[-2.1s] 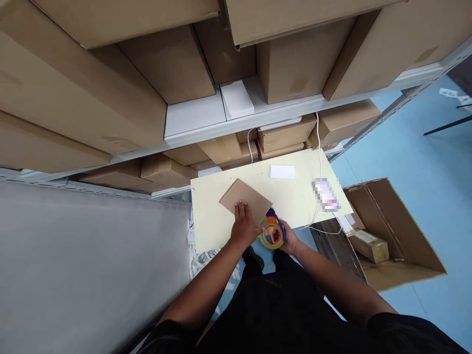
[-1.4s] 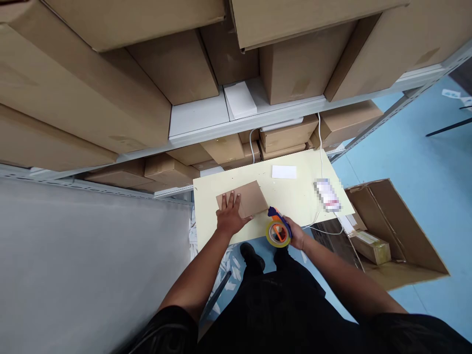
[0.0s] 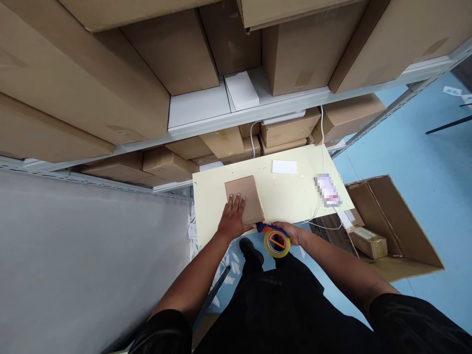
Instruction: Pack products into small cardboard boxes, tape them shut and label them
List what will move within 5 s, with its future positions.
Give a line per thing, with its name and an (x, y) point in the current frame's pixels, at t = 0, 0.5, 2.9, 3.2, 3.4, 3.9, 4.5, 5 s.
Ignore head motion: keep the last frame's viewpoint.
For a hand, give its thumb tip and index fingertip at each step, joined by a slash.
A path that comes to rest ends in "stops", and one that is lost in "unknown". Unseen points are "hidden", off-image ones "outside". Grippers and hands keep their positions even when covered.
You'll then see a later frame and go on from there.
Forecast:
small brown cardboard box: (244, 201) (246, 201) (253, 203) stops
orange and blue tape dispenser: (275, 240) (258, 251) (191, 104) stops
left hand: (255, 226)/(244, 199) (258, 225)/(246, 199) (223, 204)/(225, 212) (224, 190)/(228, 201) (225, 189)/(228, 200) (221, 208)/(225, 209) (237, 180)/(241, 181) (274, 171)/(276, 170)
right hand: (270, 224)/(269, 231) (250, 234)/(255, 235) (269, 185)/(271, 193) unknown

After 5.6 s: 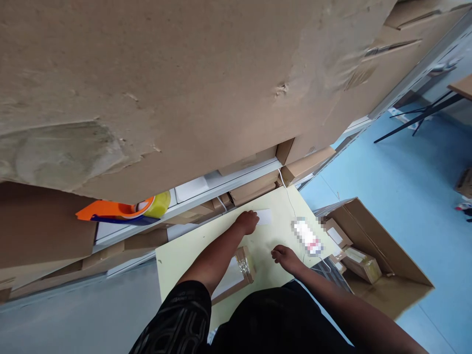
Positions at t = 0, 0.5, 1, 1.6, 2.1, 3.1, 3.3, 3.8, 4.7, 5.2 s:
white adhesive label: (262, 217) (262, 215) (263, 216) (266, 209) (271, 207) (277, 212) (279, 214) (279, 228) (195, 327) outside
left hand: (254, 226)/(257, 226) (255, 218)/(255, 219) (258, 213)/(256, 208) (264, 211)/(265, 193) (266, 213)/(270, 195) (266, 219)/(271, 209) (265, 219)/(271, 208) unknown
right hand: (272, 252)/(274, 257) (273, 249)/(273, 254) (271, 232)/(271, 229) (266, 211)/(269, 205) (271, 209)/(273, 207) (283, 218)/(283, 223) (285, 221)/(285, 227) (290, 245)/(293, 255) outside/(197, 346) outside

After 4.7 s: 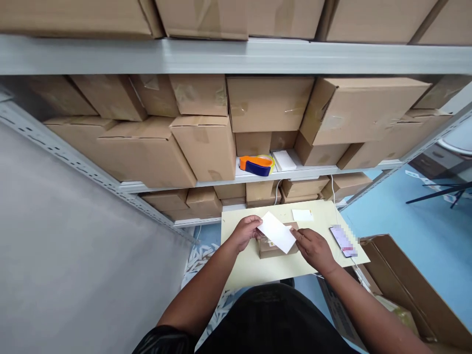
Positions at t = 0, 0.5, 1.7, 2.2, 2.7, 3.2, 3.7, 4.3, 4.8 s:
white adhesive label: (277, 232) (274, 232) (316, 263) (290, 254) (293, 225) (295, 228) (295, 257) (269, 245) (274, 226)
white label backing paper: hidden hidden hidden hidden hidden hidden hidden (248, 260) (189, 298)
left hand: (265, 220)/(263, 224) (267, 233)/(265, 236) (291, 248)/(291, 250) (286, 245)/(283, 251) (286, 246)/(288, 251) (293, 249)/(290, 255) (293, 249)/(289, 256) (239, 276)/(237, 282) (193, 310)/(192, 322)
right hand: (299, 238)/(290, 228) (277, 226)/(275, 219) (297, 253)/(299, 251) (289, 250)/(291, 245) (297, 236)/(291, 240) (299, 240)/(293, 243) (294, 255)/(292, 253) (281, 235)/(281, 240) (281, 226)/(281, 230)

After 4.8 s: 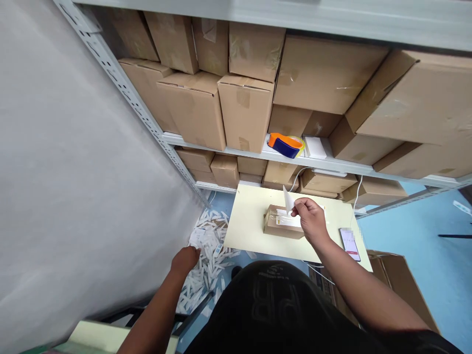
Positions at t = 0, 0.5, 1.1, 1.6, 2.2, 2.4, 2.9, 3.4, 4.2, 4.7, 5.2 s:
small brown cardboard box: (285, 222) (285, 222) (285, 222) (285, 222) (287, 217) (287, 219) (305, 201) (380, 208) (352, 282) stops
white adhesive label: (288, 201) (278, 214) (281, 216) (276, 214) (271, 219) (267, 219) (279, 200) (336, 200) (371, 287) (371, 287) hidden
left hand: (199, 250)/(196, 258) (278, 210)/(275, 218) (290, 218)/(290, 218) (281, 210)/(278, 215) (278, 209)/(266, 205) (280, 212)/(272, 214) (292, 195)/(287, 193) (361, 193)/(354, 188) outside (398, 232)/(390, 233) (318, 231)/(314, 233)
right hand: (296, 202)/(294, 206) (287, 218)/(283, 220) (312, 220)/(309, 225) (305, 216)/(302, 222) (301, 217)/(306, 219) unknown

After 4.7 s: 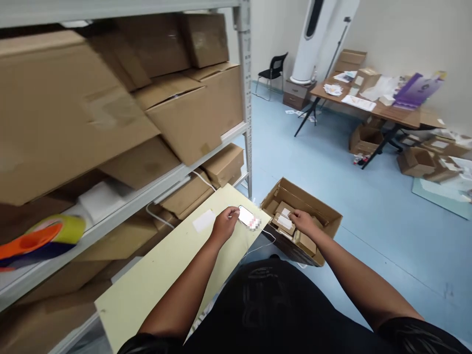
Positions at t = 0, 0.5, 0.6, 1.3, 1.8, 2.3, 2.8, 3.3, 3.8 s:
left hand: (238, 211)/(240, 211) (203, 269)/(206, 268) (207, 274)/(209, 274) (194, 351)/(198, 342) outside outside unknown
right hand: (289, 214)/(289, 219) (252, 215)/(247, 212) (251, 216)/(245, 214) (235, 246)/(232, 244) outside outside outside outside unknown

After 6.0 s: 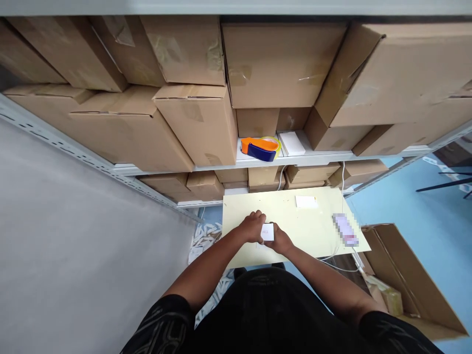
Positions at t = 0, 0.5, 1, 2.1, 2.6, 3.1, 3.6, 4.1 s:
green product carton: (267, 233) (265, 238) (263, 239) (271, 240) (277, 239) (273, 242) (268, 246) (268, 246)
white cylindrical bottle: hidden hidden hidden (269, 238) (273, 234) (248, 228) (244, 233) (261, 216)
left hand: (263, 242)/(265, 225) (251, 252)/(257, 245) (257, 233)/(256, 233) (271, 244)/(268, 239) (275, 242)/(272, 230) (220, 225)/(223, 214) (209, 230)/(221, 215) (242, 207)/(240, 194)
right hand: (265, 242)/(268, 225) (268, 248)/(270, 231) (268, 249)/(269, 248) (269, 224)/(274, 233) (274, 248)/(269, 226) unknown

